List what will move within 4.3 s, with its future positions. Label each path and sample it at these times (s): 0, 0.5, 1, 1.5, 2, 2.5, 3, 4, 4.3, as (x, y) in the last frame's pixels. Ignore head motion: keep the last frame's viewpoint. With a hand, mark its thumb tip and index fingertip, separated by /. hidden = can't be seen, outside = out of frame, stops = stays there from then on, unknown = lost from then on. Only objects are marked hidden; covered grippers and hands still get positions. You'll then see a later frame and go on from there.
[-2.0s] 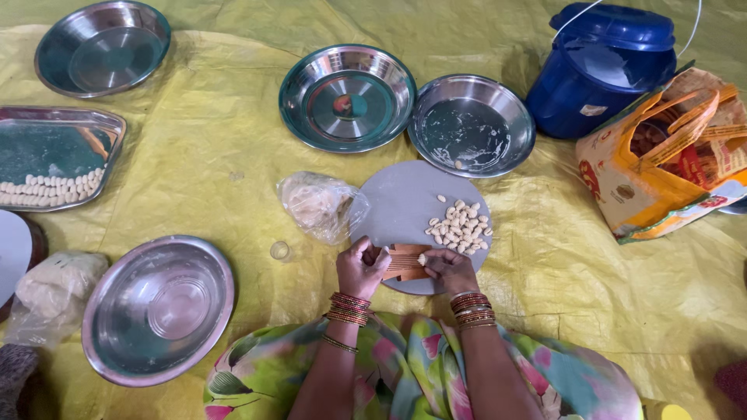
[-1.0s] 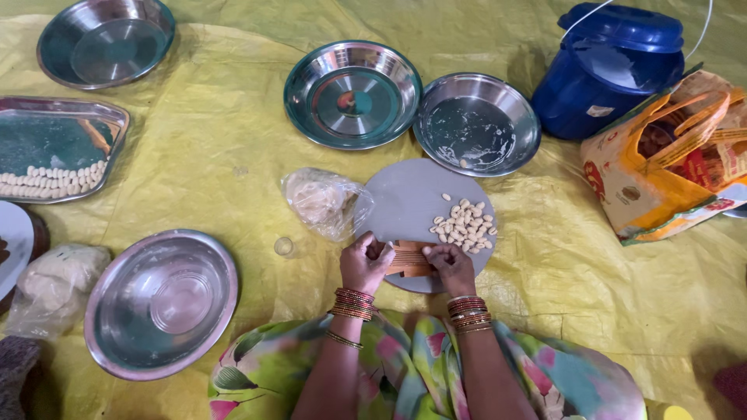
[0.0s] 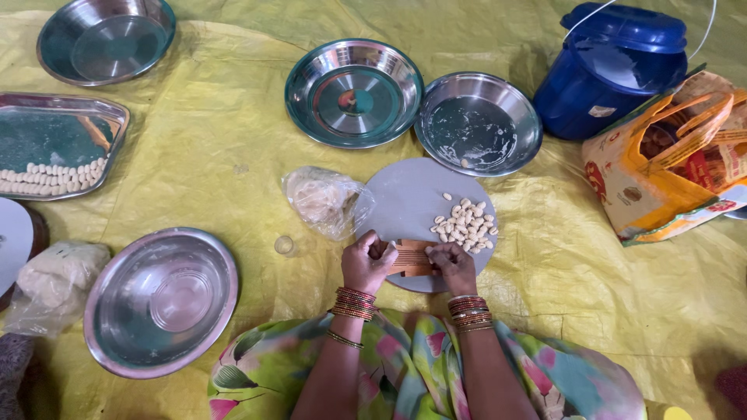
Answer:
small dough piece: hidden hidden hidden hidden (413, 261) (412, 264) (441, 247) hidden hidden
left hand: (393, 243)/(380, 255) (391, 244)/(378, 255) (389, 244)/(379, 255) (368, 257)/(356, 262) (409, 257)/(406, 265) (410, 261)/(404, 264) (394, 255)/(393, 261) (370, 250)/(362, 255) (398, 249)/(394, 250)
right hand: (431, 254)/(434, 255) (437, 248)/(434, 251) (431, 266)/(431, 255) (437, 253)/(436, 248) (414, 268)/(412, 254) (416, 265)/(413, 258) (442, 248)/(443, 240) (440, 248)/(439, 243) (439, 249)/(432, 244)

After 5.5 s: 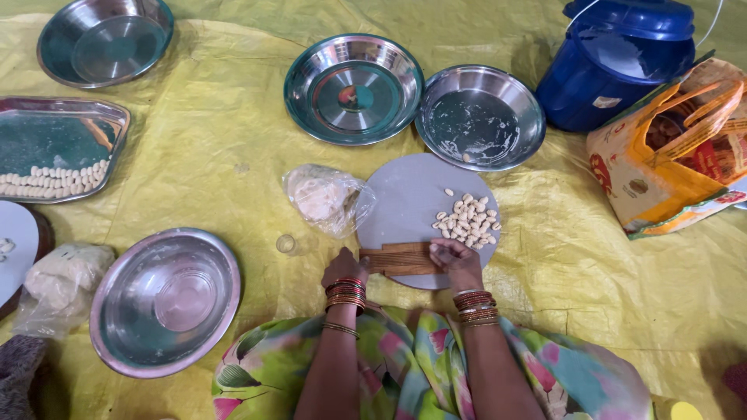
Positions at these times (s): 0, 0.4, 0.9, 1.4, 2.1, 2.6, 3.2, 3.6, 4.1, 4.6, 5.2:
small dough piece: hidden hidden (419, 254) (421, 256) (426, 255) (430, 256) (426, 250) hidden hidden hidden (450, 249)
left hand: (369, 258)/(349, 259) (384, 238)/(367, 253) (388, 241)/(379, 249) (387, 242)/(379, 249) (385, 241)/(378, 249) (386, 242)/(378, 248) (383, 238)/(371, 250) (382, 239)/(372, 250) (377, 239)/(362, 250) (389, 234)/(386, 235) (400, 242)/(406, 246)
right hand: (435, 249)/(434, 243) (433, 251)/(431, 247) (422, 256)/(422, 251) (425, 255)/(426, 251) (435, 256)/(433, 252) (435, 255)/(436, 254) (427, 251)/(432, 250) (434, 250)/(432, 251) (446, 251)/(443, 249) (431, 248)/(431, 241) (413, 260)/(410, 252)

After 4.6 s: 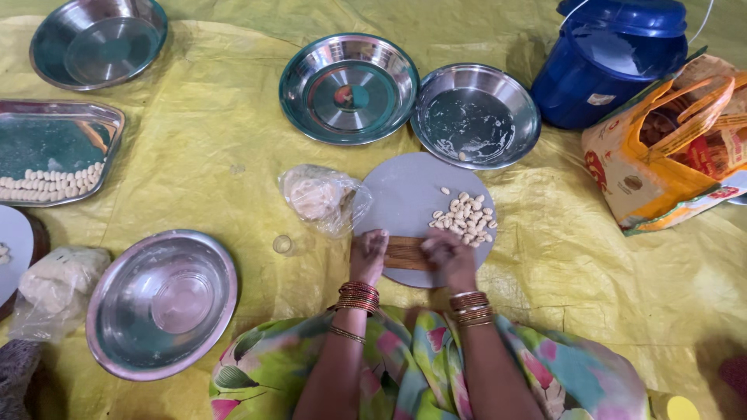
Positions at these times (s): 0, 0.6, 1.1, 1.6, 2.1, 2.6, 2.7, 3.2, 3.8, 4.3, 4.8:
small dough piece: hidden (405, 255) (408, 258) (411, 259) (434, 240) hidden hidden hidden (421, 251) stops
left hand: (387, 233)/(384, 234) (397, 241)/(404, 245) (399, 257)/(400, 255) (398, 257)/(397, 255) (397, 258)/(399, 255) (355, 247)/(363, 247) (356, 250)/(364, 248) (346, 243)/(342, 245) (380, 237)/(368, 247) (383, 239)/(369, 249) (381, 239)/(370, 242)
right hand: (429, 247)/(429, 240) (410, 259)/(408, 251) (409, 263)/(407, 250) (408, 267)/(407, 255) (436, 241)/(439, 237) (436, 242)/(435, 238) (433, 241)/(433, 237) (429, 247)/(428, 242) (425, 249)/(422, 245) (413, 257)/(416, 251) (418, 254)/(421, 250)

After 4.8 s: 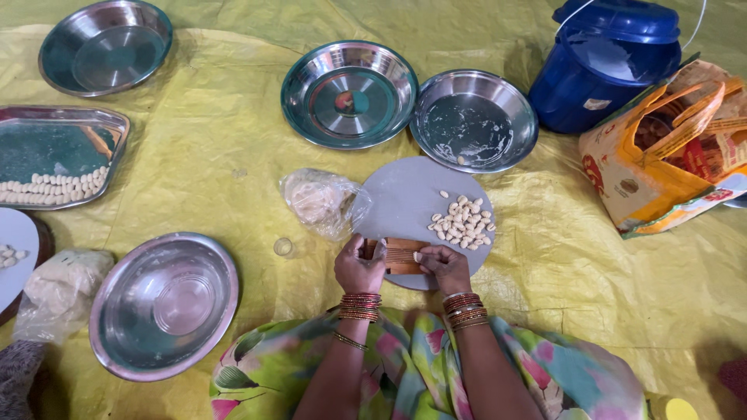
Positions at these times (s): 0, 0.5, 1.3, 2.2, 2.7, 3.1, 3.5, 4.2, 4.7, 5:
left hand: (382, 242)/(371, 245) (381, 242)/(370, 248) (381, 243)/(370, 246) (376, 241)/(366, 242) (359, 249)/(342, 251) (389, 244)/(385, 244) (407, 256)/(402, 251) (372, 253)/(354, 257) (383, 248)/(371, 254) (383, 244)/(368, 251)
right hand: (418, 257)/(422, 253) (426, 258)/(427, 253) (434, 259)/(432, 258) (428, 259)/(430, 255) (472, 252)/(474, 246) (396, 281)/(393, 268) (413, 266)/(411, 263) (439, 251)/(433, 251) (419, 261)/(417, 255) (409, 259)/(409, 254)

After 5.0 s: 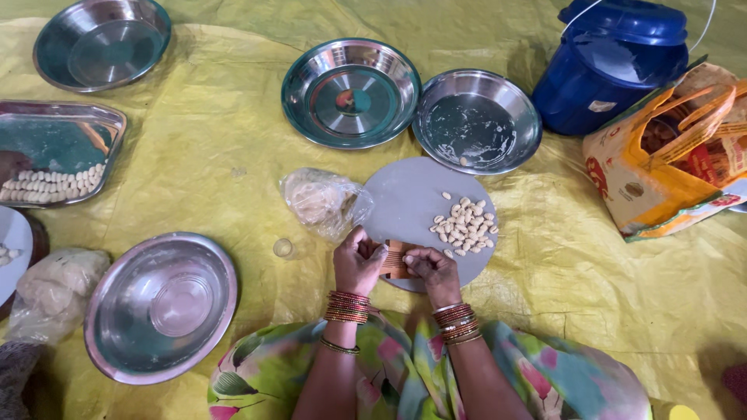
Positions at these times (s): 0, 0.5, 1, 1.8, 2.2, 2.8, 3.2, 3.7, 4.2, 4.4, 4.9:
left hand: (384, 245)/(368, 252) (386, 247)/(372, 250) (382, 247)/(368, 249) (380, 248)/(369, 247) (375, 242)/(364, 246) (378, 243)/(365, 247) (368, 241)/(360, 244) (354, 258)/(338, 253) (413, 271)/(400, 235) (419, 284)/(403, 239) (408, 258)/(405, 246)
right hand: (409, 260)/(409, 255) (407, 262)/(409, 255) (409, 261)/(411, 257) (419, 261)/(420, 259) (425, 259)/(420, 257) (423, 254)/(417, 253) (421, 261)/(420, 258) (475, 255)/(473, 253) (494, 255)/(491, 250) (500, 259)/(504, 249) (485, 248)/(489, 235)

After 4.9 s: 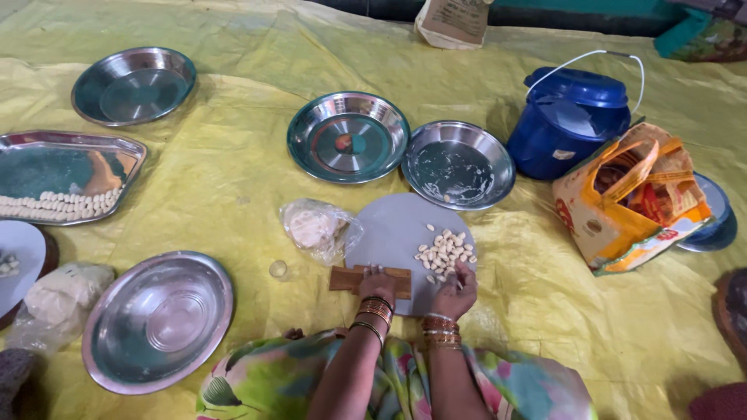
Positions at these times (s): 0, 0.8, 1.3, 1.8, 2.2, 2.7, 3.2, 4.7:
ridged wooden board: (370, 281) (361, 282) (355, 281) (353, 286) (371, 281) (371, 301) stops
large shiny steel plate: (349, 138) (349, 138) (332, 136) (333, 141) (371, 137) (421, 178) (353, 196) (367, 210)
left hand: (387, 286)/(385, 275) (393, 288)/(391, 281) (397, 293)/(394, 287) (406, 290)/(389, 272) (401, 287)/(397, 278) (338, 252)/(347, 252) (336, 277)/(332, 265) (333, 271)/(338, 270)
right hand: (455, 274)/(458, 262) (412, 267)/(410, 257) (369, 178)/(370, 188) (366, 166)/(367, 171) (426, 216)/(431, 206) (458, 280)/(464, 268) (457, 265)/(469, 242) (379, 179)/(419, 139)

